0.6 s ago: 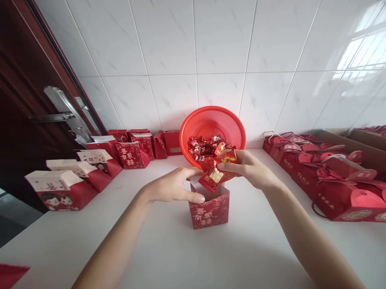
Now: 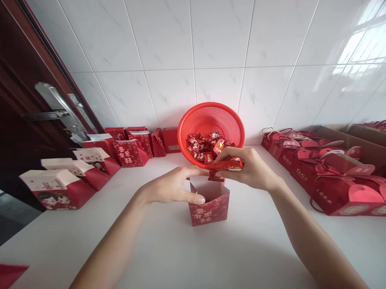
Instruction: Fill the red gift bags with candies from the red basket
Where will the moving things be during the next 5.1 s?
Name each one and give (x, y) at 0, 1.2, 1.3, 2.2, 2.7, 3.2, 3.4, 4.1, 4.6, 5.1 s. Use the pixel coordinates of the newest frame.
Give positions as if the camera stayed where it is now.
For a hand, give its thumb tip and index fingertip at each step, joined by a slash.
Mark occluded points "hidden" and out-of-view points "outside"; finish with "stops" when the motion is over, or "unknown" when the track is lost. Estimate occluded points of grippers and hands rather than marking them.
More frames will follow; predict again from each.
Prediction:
red floral gift bag with gold characters: (209, 204) (215, 209) (215, 208) (208, 205) (209, 203) (208, 192) (213, 194) (211, 207) stops
orange-red snack packet: (227, 165) (238, 173) (223, 182) (209, 175) (211, 164) (218, 151) (220, 149) (209, 181) (210, 179) (217, 183)
left hand: (207, 202)/(217, 173) (210, 226)/(230, 191) (210, 222)/(225, 191) (206, 197)/(214, 178) (207, 190)/(216, 177) (196, 173)/(201, 172) (199, 177)/(207, 174) (198, 201)/(204, 193) (194, 190)/(201, 191) (205, 186)/(214, 185)
right hand: (217, 173)/(218, 166) (232, 185)/(229, 177) (225, 187)/(221, 178) (215, 175)/(205, 159) (215, 162)/(221, 156) (226, 148)/(230, 137) (227, 148)/(229, 138) (218, 178)/(218, 169) (220, 177)/(213, 169) (229, 179)/(218, 174)

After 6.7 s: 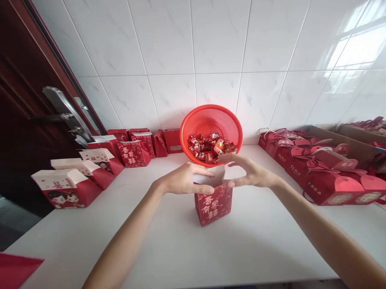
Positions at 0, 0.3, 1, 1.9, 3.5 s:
red floral gift bag with gold characters: (213, 201) (216, 196) (230, 191) (234, 199) hidden
left hand: (213, 191)/(217, 177) (211, 178)/(221, 166) (215, 175)/(219, 170) (217, 178)/(215, 181) (261, 274)/(259, 275)
right hand: (226, 186)/(217, 163) (223, 184)/(222, 186) (237, 171)/(237, 181) (237, 173)/(231, 177) unknown

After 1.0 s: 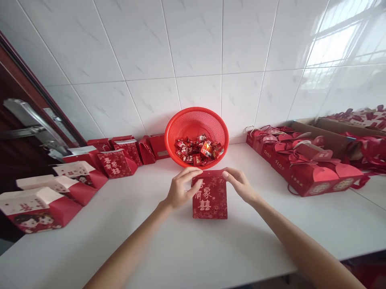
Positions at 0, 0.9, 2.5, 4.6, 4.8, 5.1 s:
red floral gift bag with gold characters: (210, 195) (213, 203) hidden hidden hidden (349, 160)
red and cream gift bag with cartoon couple: (37, 210) (37, 210) (37, 210) hidden (118, 191) (186, 198)
left hand: (200, 179)/(204, 173) (201, 182)/(201, 185) (250, 274)/(248, 275) unknown

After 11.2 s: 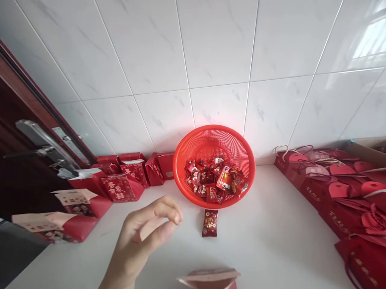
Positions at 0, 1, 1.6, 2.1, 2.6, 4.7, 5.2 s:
left hand: (172, 223)/(176, 229) (218, 232)/(221, 220) (215, 241)/(217, 228) (221, 242)/(217, 239) (220, 228)/(222, 220) (206, 217)/(202, 226) (212, 222)/(216, 219)

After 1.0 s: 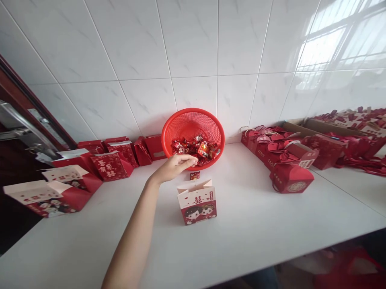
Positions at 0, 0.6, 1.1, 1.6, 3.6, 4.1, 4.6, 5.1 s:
left hand: (197, 162)/(199, 162) (196, 177)/(198, 175) (202, 186)/(199, 185) (200, 176)/(202, 174) (190, 172)/(187, 182) (195, 173)/(197, 174) (195, 170)/(193, 182) (198, 174)/(201, 174)

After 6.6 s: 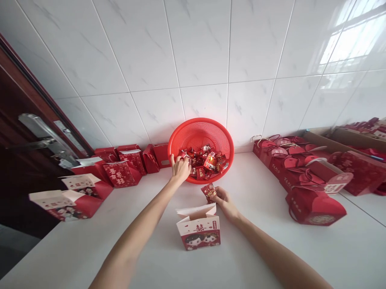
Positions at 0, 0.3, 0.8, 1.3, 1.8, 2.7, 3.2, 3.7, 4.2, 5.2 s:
dark red candy packet with gold print: (209, 192) (209, 192) (209, 192) (211, 191) (211, 190) (214, 189) (218, 191) (218, 190) (217, 190) (222, 188)
red candy packet with white print: hidden hidden hidden hidden (197, 173) (202, 183) (206, 190) (210, 189) (211, 192) (215, 191)
left hand: (189, 165)/(191, 161) (189, 162)/(191, 155) (189, 164)/(192, 157) (196, 176)/(198, 169) (197, 175)/(198, 166) (204, 181)/(204, 178) (208, 185)/(208, 186) (208, 187)/(207, 187) (210, 189)/(211, 187) (205, 172)/(207, 171)
right hand: (210, 194)/(211, 196) (209, 195)/(211, 196) (210, 196)/(212, 195) (211, 199)/(211, 191) (211, 199)/(211, 191) (211, 194)/(212, 188) (213, 193)/(213, 184) (214, 189)/(213, 184) (214, 188)/(211, 188) (217, 183)/(213, 185)

